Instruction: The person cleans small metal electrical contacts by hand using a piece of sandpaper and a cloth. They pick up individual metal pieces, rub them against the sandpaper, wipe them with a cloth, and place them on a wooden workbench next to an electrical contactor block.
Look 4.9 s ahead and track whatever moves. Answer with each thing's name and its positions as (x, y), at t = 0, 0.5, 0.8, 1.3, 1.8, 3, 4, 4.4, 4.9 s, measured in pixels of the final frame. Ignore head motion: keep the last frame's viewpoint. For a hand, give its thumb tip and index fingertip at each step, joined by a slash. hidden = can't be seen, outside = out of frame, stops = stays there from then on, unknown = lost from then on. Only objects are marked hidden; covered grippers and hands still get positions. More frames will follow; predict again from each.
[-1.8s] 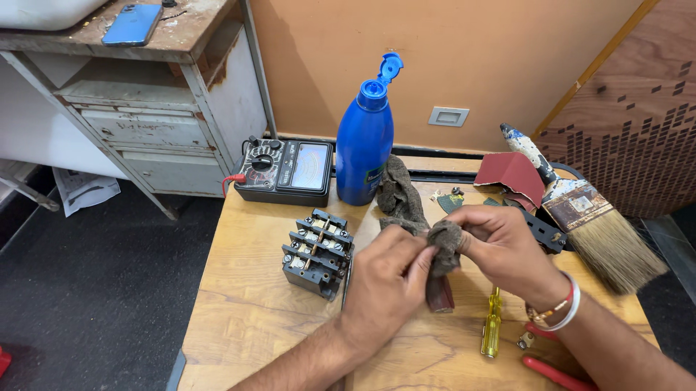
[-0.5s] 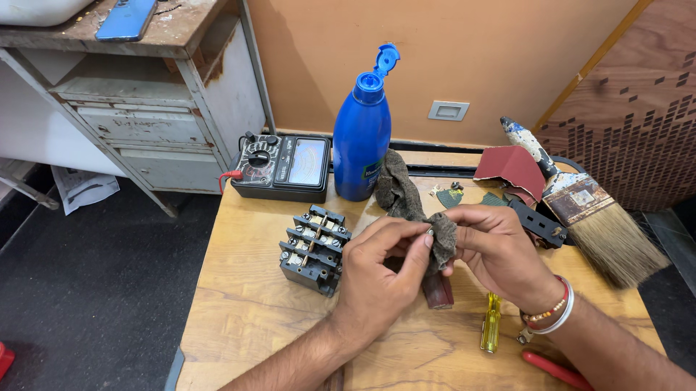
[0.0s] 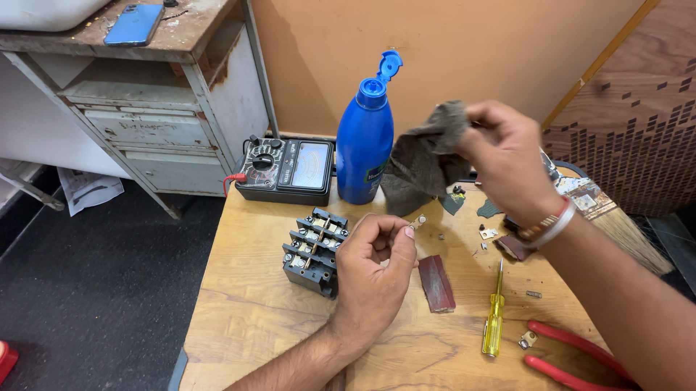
grey-brown cloth rag: (422, 161) (403, 185) (403, 185) (403, 185) (391, 197) (417, 197) stops
small folded maroon sandpaper: (436, 283) (436, 283) (432, 281) (461, 240) (400, 179) (464, 208) (464, 262) (462, 267) (456, 267)
small brass contact strip: (416, 223) (430, 226) (434, 234) hidden hidden hidden (428, 238) (438, 250) hidden
left hand: (410, 235)/(410, 233) (422, 238)/(421, 238) (424, 244)/(426, 245) (422, 264)/(417, 263) (408, 272)/(399, 245) (417, 262)/(407, 244) (418, 244)/(421, 248) (430, 259)/(430, 262) (444, 275)/(442, 277)
right hand: (459, 134)/(452, 127) (431, 201)/(420, 184) (431, 305)/(457, 282) (472, 257)/(476, 254) (415, 197)/(419, 191) (495, 217)/(479, 210) (490, 260)/(473, 244) (465, 246)/(463, 224) (472, 240)/(494, 241)

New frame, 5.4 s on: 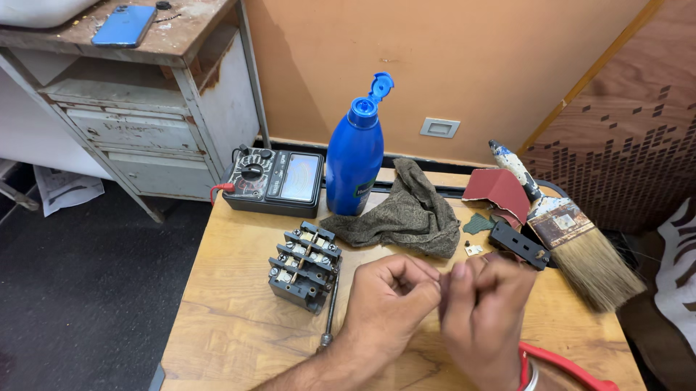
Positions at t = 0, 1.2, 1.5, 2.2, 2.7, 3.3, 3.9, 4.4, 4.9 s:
small folded maroon sandpaper: (445, 291) (453, 279) (436, 284) (449, 289) (461, 280) (463, 301) (444, 309) (490, 298) (459, 289)
small brass contact strip: hidden (420, 288) hidden hidden hidden (397, 312) (418, 297) (451, 296) (451, 298)
left hand: (437, 288)/(433, 293) (413, 285)/(422, 266) (422, 275)/(427, 291) (455, 309)/(443, 283) (451, 298)/(445, 285) (345, 240)/(410, 225) (351, 260)/(406, 210) (447, 304)/(446, 287) (443, 304)/(448, 287)
right hand: (465, 261)/(490, 270) (469, 254)/(452, 242) (458, 268)/(450, 246) (475, 282)/(481, 293) (472, 288)/(449, 254) (450, 310)/(459, 292) (431, 309)/(438, 291) (469, 297)/(472, 279) (466, 288)/(461, 253)

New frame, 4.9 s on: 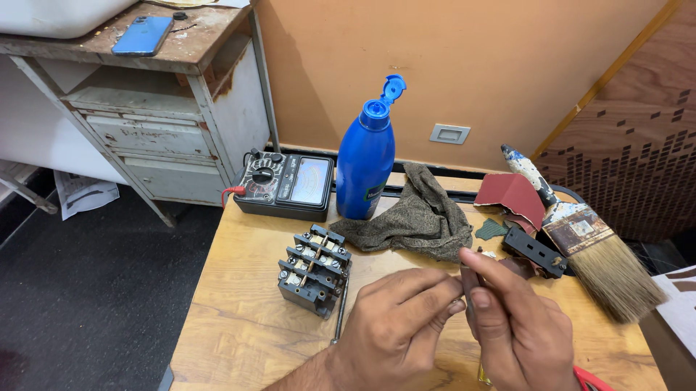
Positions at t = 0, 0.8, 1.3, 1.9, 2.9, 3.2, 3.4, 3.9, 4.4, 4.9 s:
small folded maroon sandpaper: (470, 291) (459, 300) (458, 294) (463, 275) (461, 299) (465, 292) (464, 305) (461, 305) stops
small brass contact strip: (461, 300) (447, 298) (447, 292) (449, 288) (449, 300) (453, 303) (452, 304) (450, 306) stops
left hand: (453, 305)/(459, 288) (424, 290)/(446, 286) (432, 289)/(446, 281) (428, 285)/(444, 284) (424, 295)/(444, 292) (424, 306)/(447, 297) (423, 306)/(449, 297) (426, 310)/(450, 298) (426, 303)/(444, 291) (424, 310)/(442, 301)

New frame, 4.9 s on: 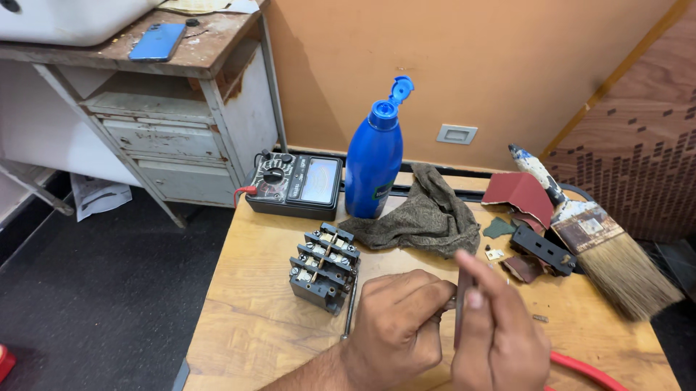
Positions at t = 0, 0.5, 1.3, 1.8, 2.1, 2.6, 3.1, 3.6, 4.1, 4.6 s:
small folded maroon sandpaper: (462, 298) (529, 269) (469, 308) (508, 302) (469, 293) (465, 285) (463, 283) (466, 283) (462, 305) (503, 271)
small brass contact strip: (450, 301) (463, 310) (455, 289) (458, 285) (463, 295) (462, 296) (461, 297) (461, 298) (464, 302) (467, 306)
left hand: (429, 307)/(447, 297) (440, 310)/(461, 307) (453, 300)/(449, 311) (453, 295)/(453, 273) (456, 306)/(457, 288) (453, 300)/(455, 282) (451, 307)/(455, 287) (453, 309)/(456, 292) (454, 310)/(454, 293) (461, 318)/(462, 306)
right hand: (475, 287)/(468, 256) (549, 249)/(533, 213) (474, 302)/(467, 283) (525, 291)/(509, 272) (481, 288)/(476, 283) (473, 278)/(469, 275) (474, 274)/(470, 271) (476, 275)/(472, 274) (474, 296)/(472, 290) (508, 245)/(492, 246)

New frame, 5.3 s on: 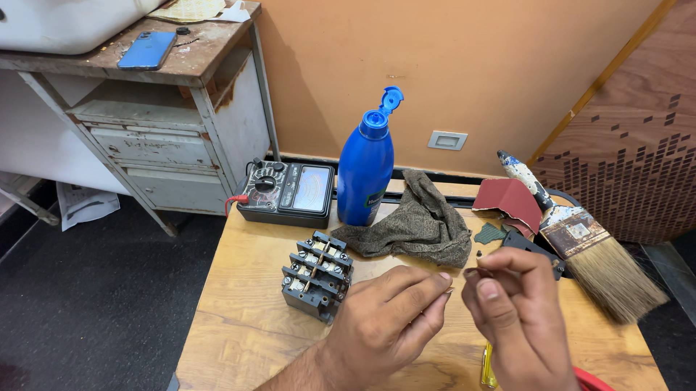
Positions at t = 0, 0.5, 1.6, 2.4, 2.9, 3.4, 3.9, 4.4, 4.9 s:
small folded maroon sandpaper: (475, 287) (457, 288) (467, 292) (464, 289) (483, 303) (466, 286) (473, 290) (460, 308) (460, 300)
small brass contact strip: (449, 289) (447, 276) (456, 286) (446, 285) (451, 292) (450, 294) (453, 301) (454, 305) (456, 309)
left hand: (443, 300)/(443, 279) (438, 291)/(438, 273) (448, 301)/(453, 283) (447, 297)/(448, 279) (449, 302)/(441, 287) (446, 299)/(438, 289) (444, 308)/(443, 297) (442, 305)/(441, 295) (449, 310)/(447, 303)
right hand: (487, 287)/(486, 263) (467, 288)/(468, 278) (479, 287)/(469, 274) (478, 296)/(488, 277) (499, 310)/(515, 289) (482, 289)/(491, 276) (481, 290)/(488, 278) (477, 306)/(484, 295) (473, 299)/(479, 288)

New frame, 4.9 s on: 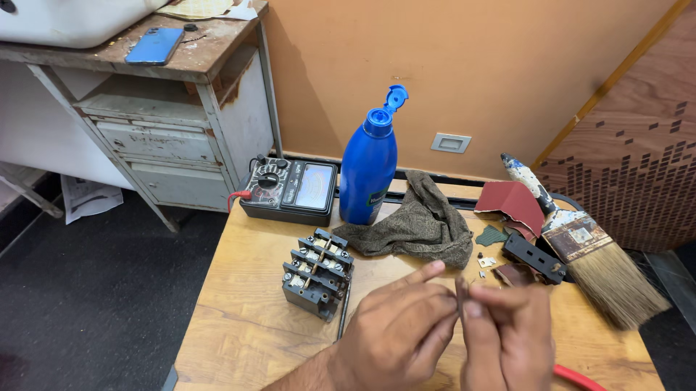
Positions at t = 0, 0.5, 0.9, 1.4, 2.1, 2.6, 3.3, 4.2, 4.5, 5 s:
small folded maroon sandpaper: (462, 302) (461, 281) hidden hidden hidden (492, 302) hidden (490, 281) (466, 286) (467, 292)
small brass contact strip: (458, 310) (459, 315) (447, 291) (430, 272) (453, 281) (458, 287) hidden (445, 280) stops
left hand: (451, 311)/(450, 304) (453, 315)/(452, 311) (445, 297)/(439, 290) (429, 277)/(421, 274) (453, 293)/(449, 281) (452, 296)/(454, 275) (441, 343)/(440, 326) (438, 282)/(422, 284) (442, 292)/(448, 275) (431, 277)/(435, 276)
right hand: (475, 302)/(482, 290) (475, 283)/(480, 273) (483, 289)/(490, 266) (460, 299)/(454, 270) outside/(441, 363) (501, 298)/(488, 262) (463, 293)/(460, 268) (501, 272)/(499, 240) (459, 286)/(466, 256) (479, 283)/(484, 273)

